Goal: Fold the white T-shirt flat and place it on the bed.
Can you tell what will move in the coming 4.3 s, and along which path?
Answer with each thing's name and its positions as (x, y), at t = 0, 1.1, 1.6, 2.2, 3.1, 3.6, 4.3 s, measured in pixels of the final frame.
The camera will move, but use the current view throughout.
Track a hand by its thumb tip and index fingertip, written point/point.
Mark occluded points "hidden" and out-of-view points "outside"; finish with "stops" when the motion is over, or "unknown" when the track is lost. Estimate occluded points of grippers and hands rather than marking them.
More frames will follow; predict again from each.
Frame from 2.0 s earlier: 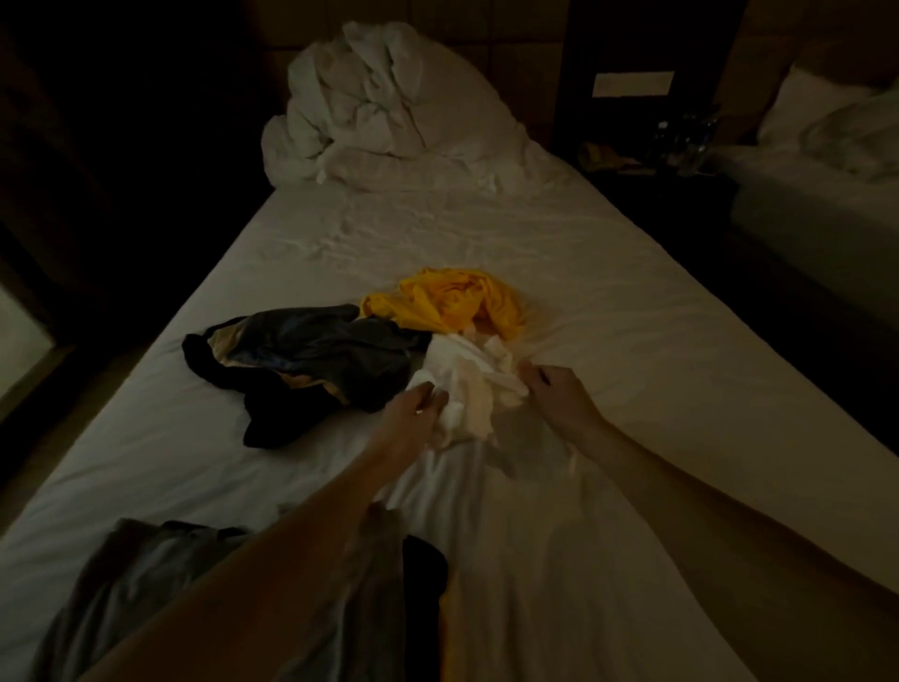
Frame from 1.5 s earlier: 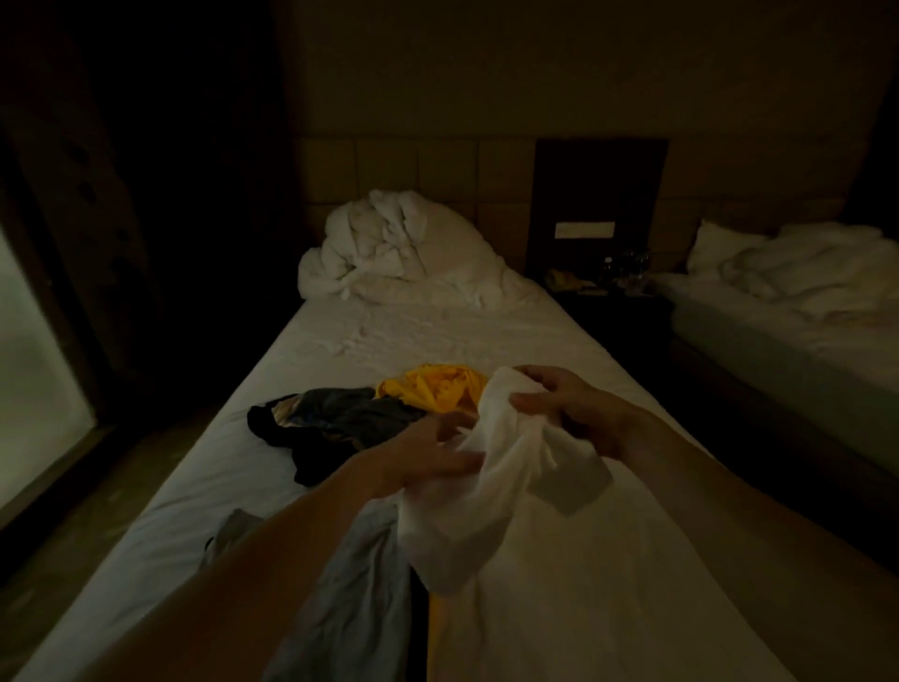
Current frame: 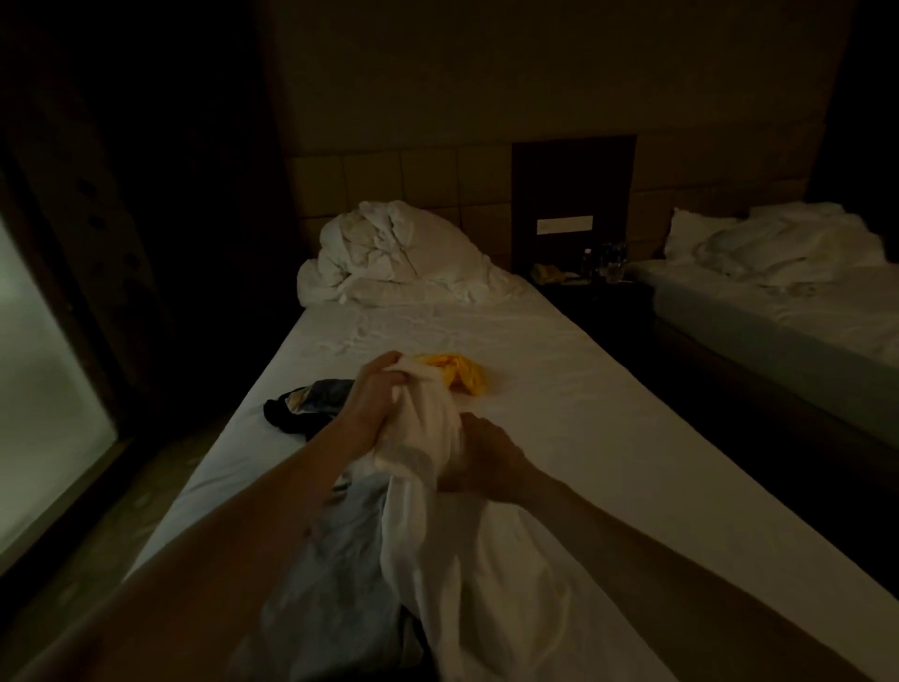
white T-shirt: (428, 506) (438, 492) (450, 526) (444, 525) (459, 524) (478, 460) (547, 373)
left hand: (402, 371)/(418, 364) (298, 353)/(291, 366) (372, 419)/(348, 355) (450, 432)/(452, 425) (443, 443)/(450, 429) (397, 318)/(414, 326) (369, 170)/(381, 192)
right hand: (438, 480)/(456, 421) (552, 414)/(546, 422) (486, 356)/(481, 364) (461, 364)/(451, 374) (509, 378)/(498, 385) (578, 316)/(573, 336) (725, 132)/(719, 144)

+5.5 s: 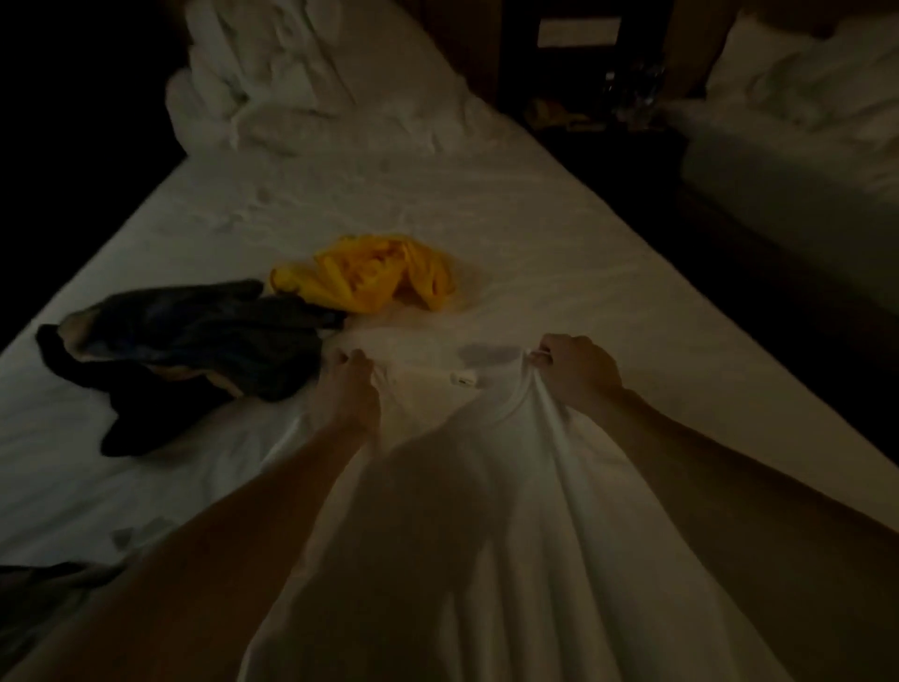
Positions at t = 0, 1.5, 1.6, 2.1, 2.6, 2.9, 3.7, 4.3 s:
white T-shirt: (471, 555) (542, 615) (536, 619) outside outside outside outside outside
left hand: (363, 381)/(358, 360) (427, 348)/(428, 345) (416, 404)/(420, 413) outside outside outside outside outside
right hand: (534, 350)/(547, 363) (635, 409)/(638, 393) (619, 406)/(630, 396) (539, 561)/(525, 518) outside outside outside outside

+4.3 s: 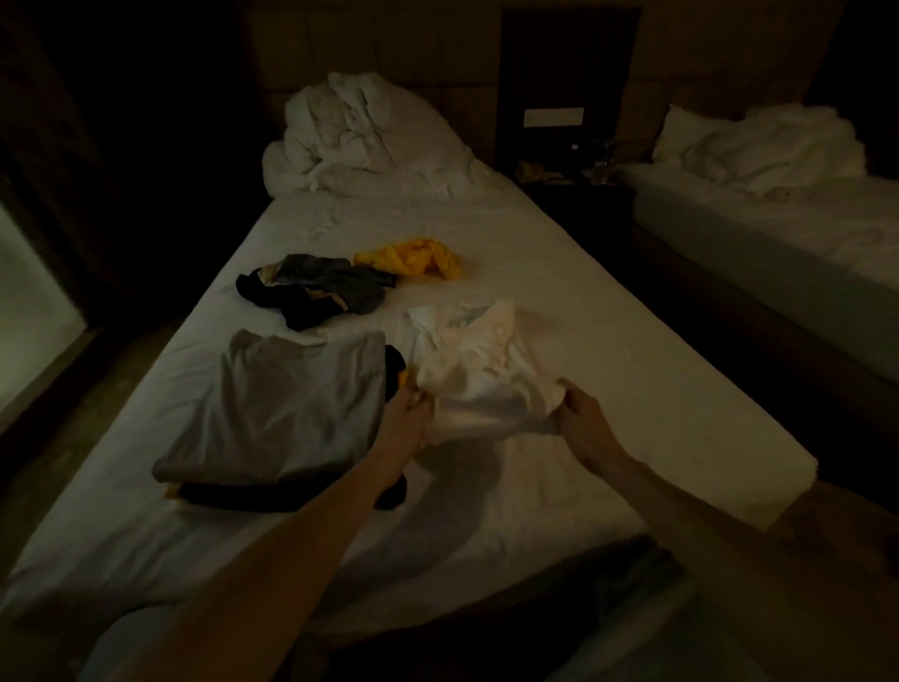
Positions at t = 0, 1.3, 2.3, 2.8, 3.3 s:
white T-shirt: (478, 377) (474, 345) (387, 355) (292, 411) (316, 440)
left hand: (433, 395)/(438, 383) (420, 286)/(414, 287) (282, 208)/(266, 195) (187, 319)/(179, 313) (239, 338)/(239, 322)
right hand: (549, 395)/(537, 397) (498, 272)/(497, 261) (478, 231)/(472, 206) (329, 313)/(343, 288) (358, 329)/(367, 300)

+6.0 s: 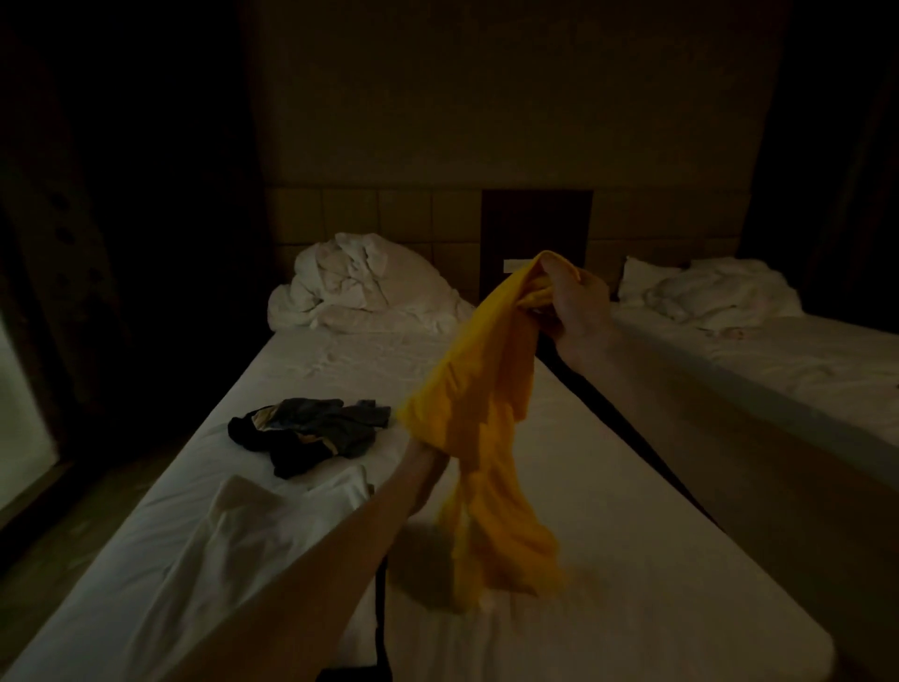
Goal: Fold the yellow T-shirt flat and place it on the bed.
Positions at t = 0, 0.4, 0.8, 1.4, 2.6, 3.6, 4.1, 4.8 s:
yellow T-shirt: (485, 422) (464, 457) (453, 477) (475, 450) (458, 459) (454, 456) (425, 472) (397, 466)
left hand: (457, 441)/(458, 430) (399, 341)/(421, 338) (471, 360)/(458, 332) (390, 367)/(392, 375) (429, 437)/(430, 425) (463, 429)/(482, 399) (431, 393)/(448, 385) (387, 358)/(379, 369)
right hand: (534, 260)/(523, 277) (550, 354)/(566, 345) (461, 370)/(464, 354) (550, 358)/(550, 350) (502, 331)/(474, 332) (474, 296)/(458, 312) (447, 372)/(439, 387) (414, 454)/(414, 450)

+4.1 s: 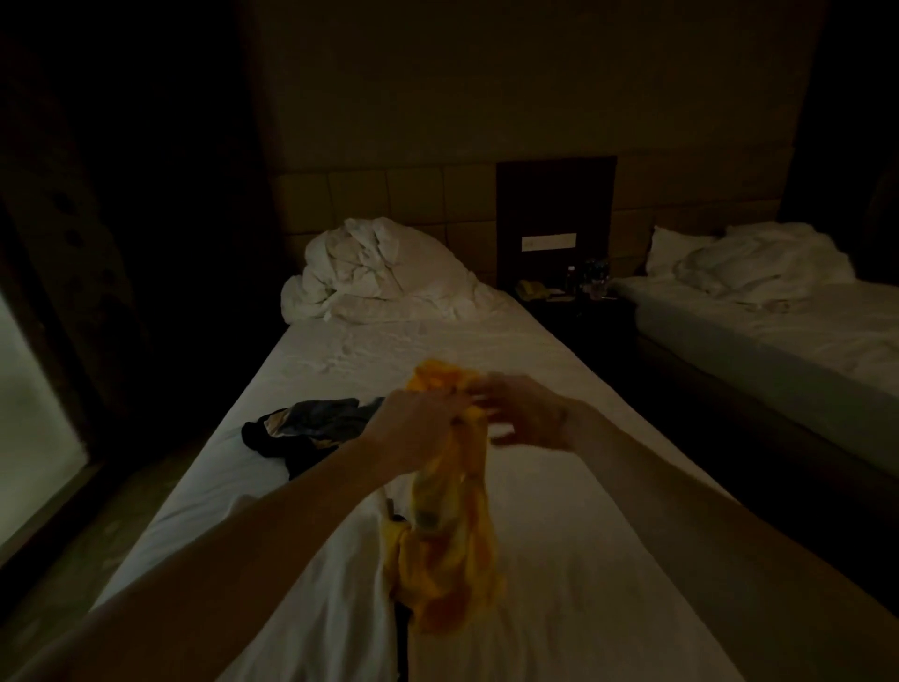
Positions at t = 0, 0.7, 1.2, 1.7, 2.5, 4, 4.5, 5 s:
yellow T-shirt: (447, 499) (415, 491) (381, 489) (459, 455) (593, 470) (501, 574) (500, 562) (519, 558)
left hand: (450, 409)/(470, 397) (397, 369)/(389, 384) (351, 364)/(337, 388) (344, 356)/(327, 385) (346, 93)/(323, 159) unknown
right hand: (468, 387)/(458, 402) (434, 473)/(433, 467) (425, 476)/(423, 483) (562, 312)/(546, 309) (777, 69)/(752, 55) (559, 472)/(583, 478) (592, 463)/(607, 476) (567, 449)/(573, 451)

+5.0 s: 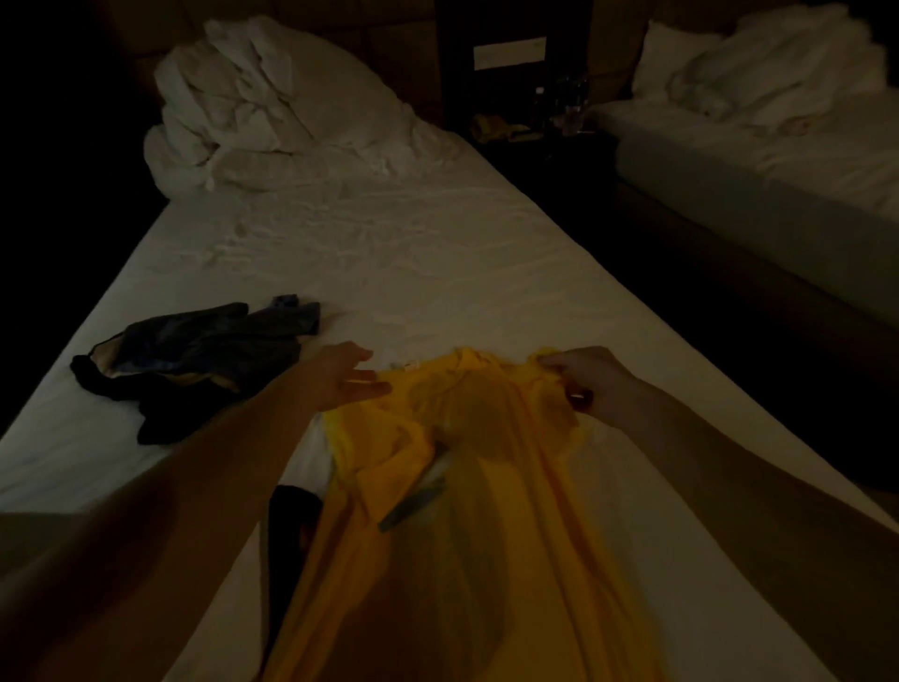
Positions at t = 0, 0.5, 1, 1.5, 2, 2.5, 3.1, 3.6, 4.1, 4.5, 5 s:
yellow T-shirt: (464, 527) (452, 590) outside outside outside outside outside (418, 536) (436, 464) (430, 457) (411, 488)
left hand: (374, 364)/(370, 361) (349, 504)/(340, 507) outside outside outside outside outside (263, 455)/(280, 459) (363, 400)/(326, 390) (337, 381)/(342, 387) (226, 420)/(229, 421)
right hand: (532, 365)/(540, 367) (442, 418)/(441, 415) outside outside outside outside outside (516, 396)/(525, 418) (474, 366)/(491, 349) (452, 347)/(470, 358) (507, 325)/(512, 315)

